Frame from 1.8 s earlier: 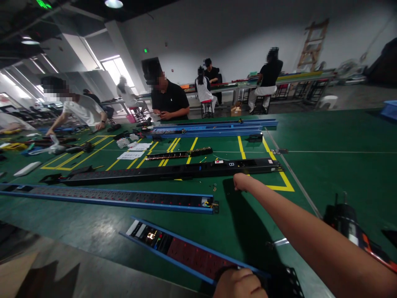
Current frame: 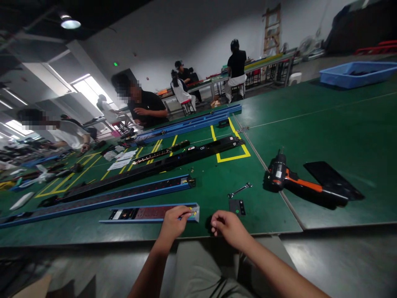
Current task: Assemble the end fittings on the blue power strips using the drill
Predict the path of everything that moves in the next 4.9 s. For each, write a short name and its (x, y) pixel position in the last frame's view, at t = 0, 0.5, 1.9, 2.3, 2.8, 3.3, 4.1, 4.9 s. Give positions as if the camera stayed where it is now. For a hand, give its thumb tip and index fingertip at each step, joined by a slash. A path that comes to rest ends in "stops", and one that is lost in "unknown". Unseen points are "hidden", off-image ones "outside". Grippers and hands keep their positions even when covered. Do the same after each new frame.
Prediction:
left hand: (189, 212)/(192, 213) (188, 212)/(192, 214) (192, 212)/(195, 212) (190, 213)/(195, 212) (192, 212)/(195, 213) (192, 211)/(193, 213) (197, 208)/(195, 202) (192, 206)/(191, 204)
right hand: (210, 223)/(210, 226) (192, 211)/(194, 213) (196, 213)/(194, 214) (195, 214)/(191, 212) (195, 214)/(194, 216) (197, 215)/(197, 217) (199, 210)/(200, 212) (196, 209)/(200, 211)

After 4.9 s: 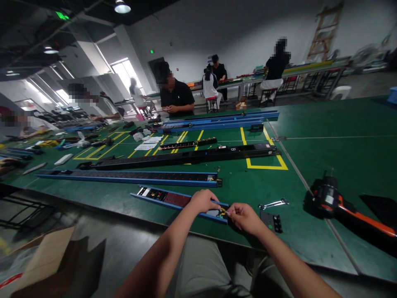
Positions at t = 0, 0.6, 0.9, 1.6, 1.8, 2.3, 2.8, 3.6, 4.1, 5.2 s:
black end plate: (272, 222) (272, 222) (272, 222) (272, 222) (272, 222) (267, 221) (261, 221) (231, 215) stops
left hand: (220, 208)/(218, 205) (221, 209)/(217, 205) (221, 208)/(218, 204) (224, 214)/(224, 218) (226, 213)/(225, 217) (224, 213)/(225, 215) (224, 212)/(225, 215) (222, 211)/(223, 216) stops
right hand: (227, 213)/(229, 216) (226, 211)/(228, 214) (225, 212)/(227, 215) (226, 216)/(227, 218) (228, 215)/(226, 217) (266, 212)/(262, 209) (258, 219)/(255, 214) (233, 214)/(229, 210) stops

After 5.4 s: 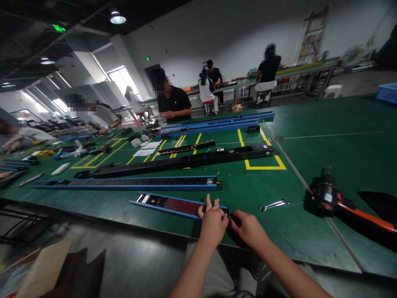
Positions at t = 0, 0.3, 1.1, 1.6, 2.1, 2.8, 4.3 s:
left hand: (225, 215)/(225, 221) (226, 216)/(225, 222) (230, 220)/(228, 219) (228, 221)/(230, 218) (230, 221)/(228, 221) (235, 226)/(226, 211) (234, 225)/(229, 213)

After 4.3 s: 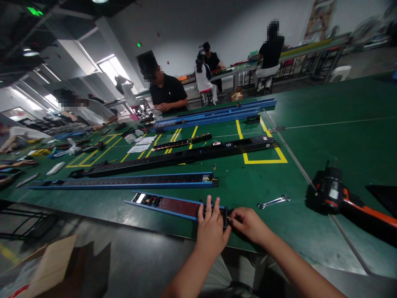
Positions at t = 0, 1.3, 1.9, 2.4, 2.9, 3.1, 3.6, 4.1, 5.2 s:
left hand: (230, 225)/(224, 212) (227, 224)/(226, 212) (228, 225)/(226, 211) (203, 223)/(202, 215) (201, 218)/(205, 216) (211, 218)/(213, 212) (210, 215)/(213, 213) (207, 216)/(211, 213) (212, 214)/(213, 214)

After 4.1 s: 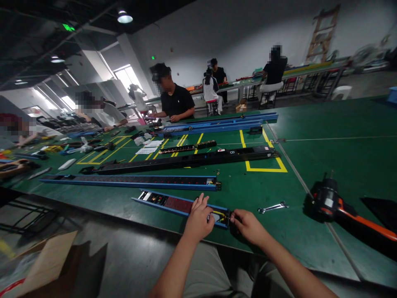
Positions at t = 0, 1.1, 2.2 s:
left hand: (210, 216)/(214, 214) (215, 214)/(215, 214) (225, 222)/(224, 217)

